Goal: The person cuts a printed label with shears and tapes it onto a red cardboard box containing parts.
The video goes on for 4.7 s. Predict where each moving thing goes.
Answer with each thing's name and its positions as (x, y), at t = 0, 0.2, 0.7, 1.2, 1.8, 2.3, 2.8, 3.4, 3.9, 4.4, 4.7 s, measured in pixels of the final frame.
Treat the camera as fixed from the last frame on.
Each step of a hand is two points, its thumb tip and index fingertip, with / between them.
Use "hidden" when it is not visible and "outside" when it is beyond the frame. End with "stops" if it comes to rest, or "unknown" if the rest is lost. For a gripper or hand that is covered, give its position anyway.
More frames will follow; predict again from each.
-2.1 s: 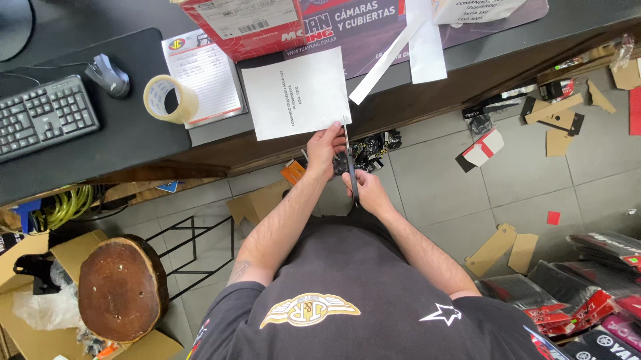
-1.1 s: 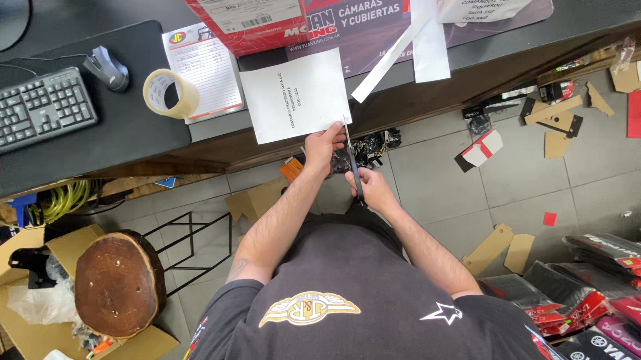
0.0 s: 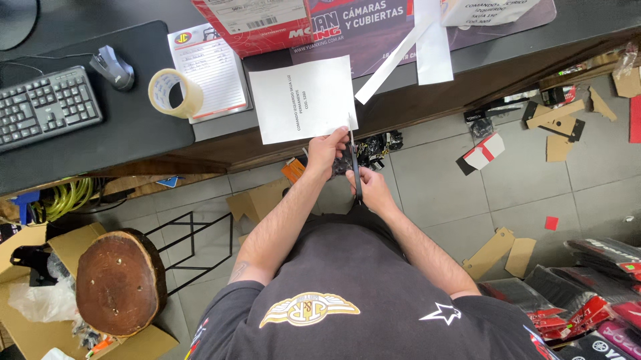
white printed paper label: (302, 99) (304, 101) (311, 101) (314, 103) (317, 104) (319, 105) (321, 106) (321, 106) (324, 107) stops
red and black shears: (355, 161) (356, 161) (358, 157) (360, 155) (363, 152) (364, 147) (366, 144) (369, 138) stops
left hand: (346, 128)/(346, 139) (347, 129)/(344, 142) (352, 132)/(348, 145) (354, 134)/(350, 147) (356, 136)/(350, 150) (358, 139)/(352, 153) (360, 141)/(354, 154) (361, 142)/(354, 154) (365, 145)/(356, 158) stops
right hand: (345, 172)/(352, 188) (346, 172)/(354, 187) (349, 169)/(354, 182) (349, 165)/(355, 180) (350, 160)/(357, 178) (354, 156)/(358, 174) (355, 153)/(360, 170) (356, 148)/(361, 167) (359, 148)/(362, 165) stops

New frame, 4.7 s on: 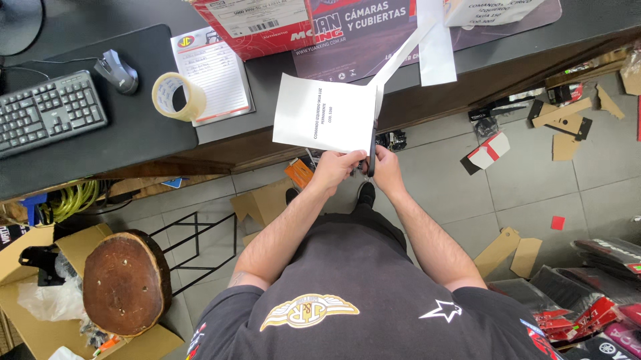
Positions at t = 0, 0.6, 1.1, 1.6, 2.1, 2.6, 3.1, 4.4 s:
white printed paper label: (325, 114) (324, 118) (315, 125) (279, 127) (312, 153) (306, 136) (305, 108) (292, 93)
red and black shears: (374, 136) (374, 135) (391, 120) (408, 37) (388, 37) (399, 52) stops
red cardboard parts box: (258, 26) (258, 26) (258, 26) (258, 26) (258, 26) (256, 17) (272, 38) (271, 36)
left hand: (366, 152)/(357, 164) (366, 156)/(357, 168) (350, 162)/(345, 167) (303, 173)/(304, 185) (286, 181)/(287, 191) (284, 172)/(277, 188) (286, 142)/(275, 162) (267, 121)/(237, 103)
right hand: (364, 153)/(364, 164) (366, 152)/(365, 162) (376, 135)/(379, 149) (414, 65)/(430, 55) (389, 38)/(398, 28) outside (320, 98)/(319, 59) (324, 59)/(347, 85)

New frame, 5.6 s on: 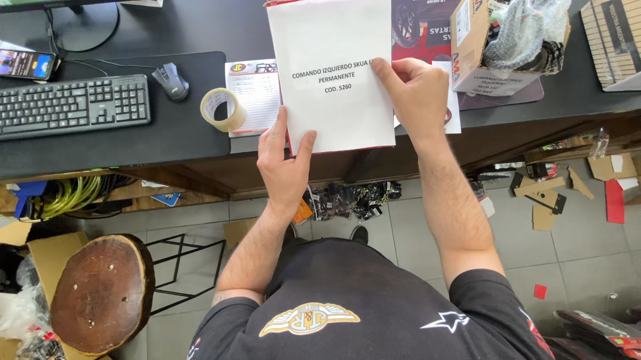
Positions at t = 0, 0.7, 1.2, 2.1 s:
white printed paper label: (335, 76) (334, 68) (336, 62) (333, 55)
left hand: (311, 135)/(282, 111) (298, 121)/(281, 98) (284, 118)/(278, 95) (285, 117)/(281, 93)
right hand: (375, 61)/(380, 73) (376, 53)/(389, 27) (376, 49)/(387, 30) (372, 50)/(380, 26)

